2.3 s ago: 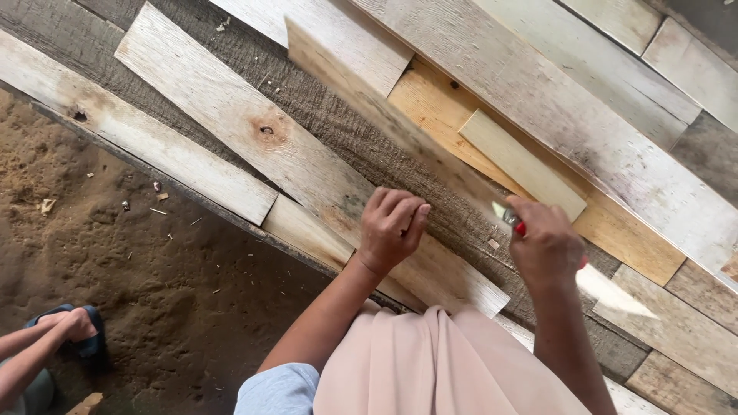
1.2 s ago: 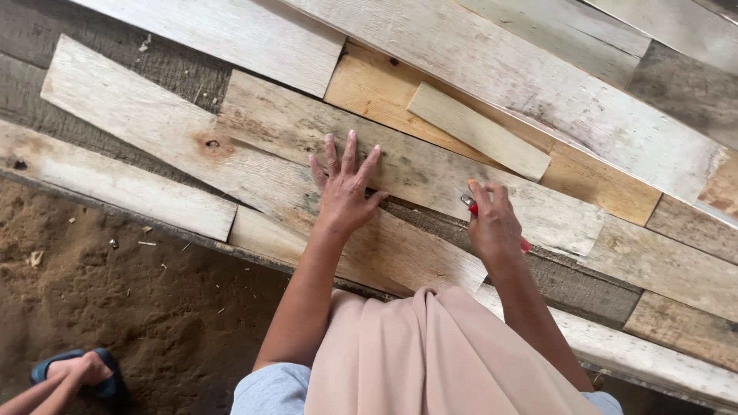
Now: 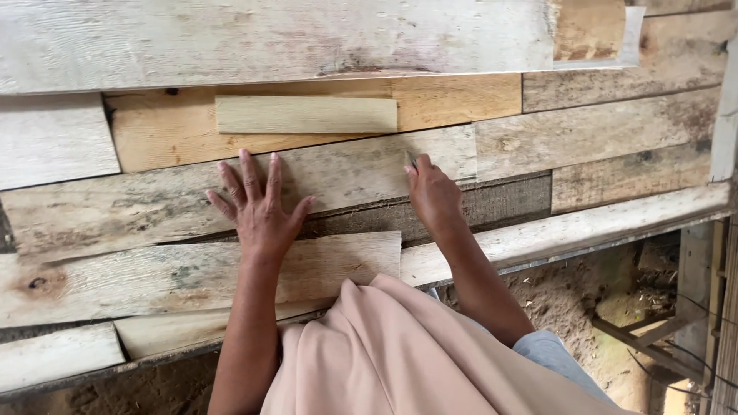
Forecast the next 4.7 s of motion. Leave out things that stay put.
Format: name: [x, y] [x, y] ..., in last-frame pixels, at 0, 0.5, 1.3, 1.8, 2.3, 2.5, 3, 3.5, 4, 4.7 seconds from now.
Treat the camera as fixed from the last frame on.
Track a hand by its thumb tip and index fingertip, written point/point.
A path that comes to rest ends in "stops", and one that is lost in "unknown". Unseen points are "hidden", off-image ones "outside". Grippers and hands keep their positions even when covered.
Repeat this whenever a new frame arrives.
red utility knife: [412, 165] [411, 163] [413, 164] [398, 189] [338, 185] [340, 175] [338, 180] [338, 181] [338, 183] [300, 235]
gray-speckled wood veneer strip: [248, 194] [250, 188] [253, 189] [283, 187] [283, 180] [282, 177] [272, 183] stops
pale wood veneer strip with a brown knot: [161, 280] [161, 280] [161, 280] [161, 280] [161, 280] [161, 280] [161, 280] [161, 280] [161, 280] [154, 263]
left hand: [311, 202]/[276, 156] [312, 197]/[275, 154] [311, 200]/[275, 154] [314, 200]/[276, 154] [285, 184]/[271, 150] [275, 192]/[269, 156] [249, 208]/[194, 166] stops
right hand: [406, 169]/[417, 174] [406, 168]/[415, 171] [409, 167]/[414, 170] [386, 195]/[395, 187] [326, 192]/[330, 166] [331, 188]/[332, 161] [323, 192]/[329, 162] [322, 191]/[331, 159] [321, 193]/[331, 159] [292, 249]/[298, 231]

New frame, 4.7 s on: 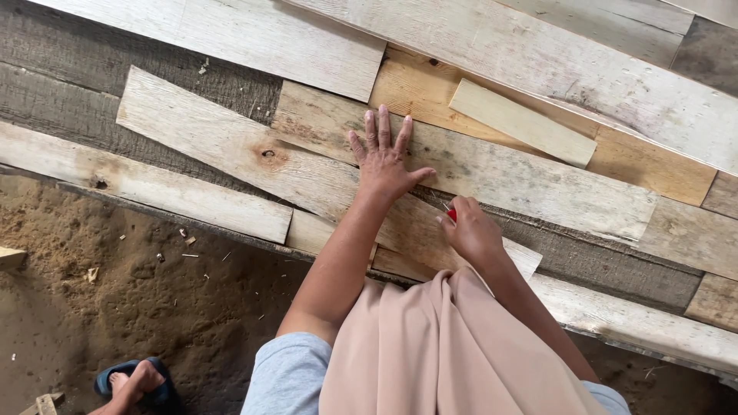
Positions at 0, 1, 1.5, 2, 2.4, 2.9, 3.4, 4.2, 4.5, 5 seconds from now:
red utility knife: [452, 214] [455, 232] [506, 222] [532, 226] [586, 196] [576, 197] [594, 200] [578, 206] [581, 206] [599, 225]
gray-speckled wood veneer strip: [461, 163] [463, 165] [453, 162] [438, 158] [427, 159] [416, 161] [421, 163] [414, 165] [424, 169] [431, 167]
pale wood veneer strip with a brown knot: [323, 182] [327, 201] [379, 208] [377, 203] [371, 204] stops
left hand: [435, 173]/[409, 117] [433, 172]/[408, 118] [431, 176]/[406, 118] [429, 160]/[406, 115] [468, 180]/[460, 131] [471, 185]/[459, 135] [470, 184]/[460, 134] [475, 188]/[478, 141] [482, 189]/[484, 143] [487, 187]/[484, 143]
right hand: [440, 222]/[450, 210] [442, 239]/[451, 230] [493, 228]/[500, 227] [526, 223]/[527, 214] [585, 203]/[599, 175] [573, 203]/[590, 174] [595, 203]/[606, 183] [574, 206]/[575, 216] [578, 208]/[580, 216] [583, 220]/[587, 228]

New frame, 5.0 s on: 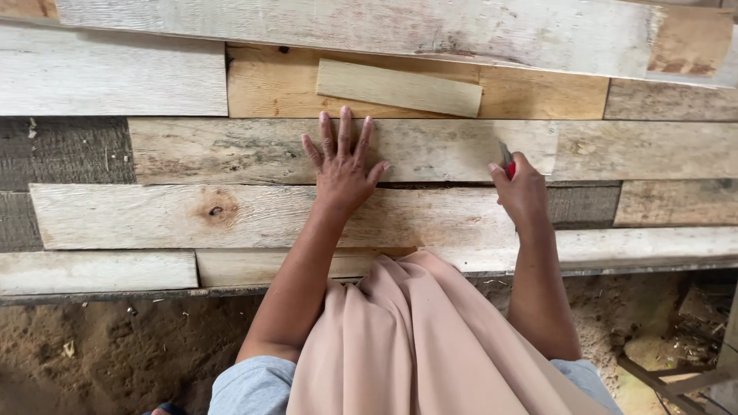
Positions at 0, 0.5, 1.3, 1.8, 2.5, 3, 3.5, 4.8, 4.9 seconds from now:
red utility knife: [510, 168] [458, 222] [394, 194] [504, 182] [552, 172] [527, 176] [516, 168] [498, 164] [494, 160]
gray-speckled wood veneer strip: [344, 151] [343, 140] [385, 105] stops
pale wood veneer strip with a brown knot: [279, 217] [279, 217] [282, 214] [339, 195] [412, 198] [394, 199] [400, 202] [400, 196] [396, 193]
left hand: [388, 163]/[371, 119] [386, 163]/[375, 118] [353, 259]/[356, 266] [380, 247]/[374, 243] [418, 237]/[419, 223] [425, 248]/[417, 235] [411, 254]/[408, 248] [439, 231]/[398, 230] [444, 227]/[396, 228]
right hand: [493, 167]/[500, 174] [440, 235]/[443, 213] [389, 223]/[393, 191] [483, 199]/[487, 190] [535, 187]/[535, 175] [511, 193]/[510, 179] [504, 187]/[505, 176] [490, 183]/[493, 173] [490, 184]/[493, 175]

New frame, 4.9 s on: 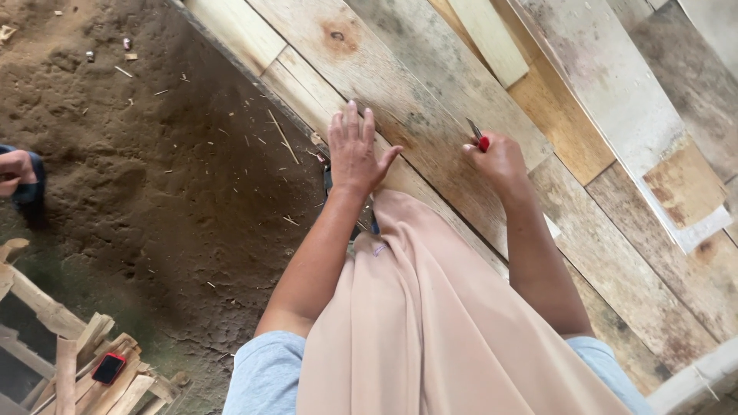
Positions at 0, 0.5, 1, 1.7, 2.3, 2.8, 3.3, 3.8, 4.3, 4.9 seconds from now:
red utility knife: [482, 142] [504, 159] [533, 184] [547, 204] [549, 207] [552, 207] [517, 207] [507, 202] [511, 201] [459, 174]
pale wood veneer strip with a brown knot: [392, 98] [389, 101] [402, 106] [405, 114] [404, 116] [405, 118] [406, 116] [408, 115] [408, 118] [403, 108]
left hand: [403, 151]/[369, 111] [400, 153]/[367, 110] [402, 146]/[365, 108] [403, 150]/[365, 107] [405, 152]/[367, 107] [406, 152]/[369, 107] [396, 155]/[401, 129] [429, 171]/[408, 129] [428, 175]/[407, 132] [399, 141]/[392, 123]
right hand: [463, 157]/[471, 157] [485, 175]/[495, 173] [513, 192]/[511, 187] [527, 214]/[528, 208] [531, 217]/[531, 213] [532, 217]/[531, 210] [500, 214]/[510, 196] [493, 209]/[509, 192] [497, 210]/[513, 194] [447, 183]/[454, 160]

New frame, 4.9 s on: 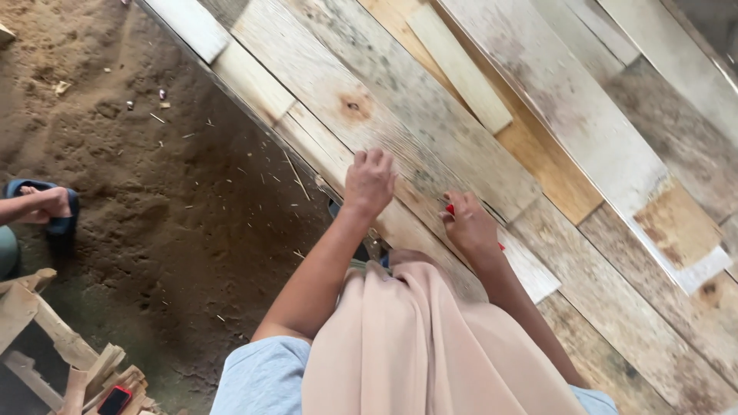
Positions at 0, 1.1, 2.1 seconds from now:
red utility knife: [451, 210] [352, 98] [350, 110]
pale wood veneer strip with a brown knot: [398, 150] [358, 117] [358, 110]
left hand: [395, 180]/[389, 164] [332, 102]/[303, 56] [268, 69]/[228, 42]
right hand: [440, 219]/[446, 197] [348, 106]/[353, 100] [343, 119]/[349, 106]

